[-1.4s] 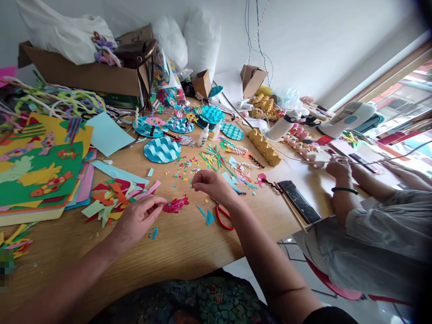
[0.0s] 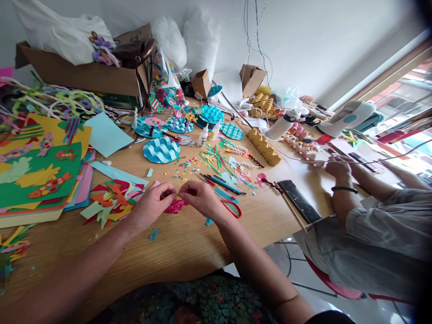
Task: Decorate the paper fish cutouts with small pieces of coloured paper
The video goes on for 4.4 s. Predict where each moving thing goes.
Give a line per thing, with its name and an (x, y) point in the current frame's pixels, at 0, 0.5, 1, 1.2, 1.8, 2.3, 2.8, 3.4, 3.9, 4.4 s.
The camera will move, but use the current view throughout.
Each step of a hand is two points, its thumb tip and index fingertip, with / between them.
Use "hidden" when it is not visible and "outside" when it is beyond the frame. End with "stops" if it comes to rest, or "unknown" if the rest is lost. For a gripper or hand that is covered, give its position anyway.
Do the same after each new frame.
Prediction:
left hand: (175, 195)/(175, 199) (176, 198)/(175, 204) (162, 206)/(166, 209) (158, 210)/(166, 212) (155, 212)/(168, 211) (155, 212)/(168, 211) (155, 212)/(166, 213) (155, 213)/(166, 212) stops
right hand: (181, 195)/(181, 198) (181, 199)/(180, 202) (182, 203)/(179, 207) (179, 205)/(176, 209) (172, 205)/(173, 209) stops

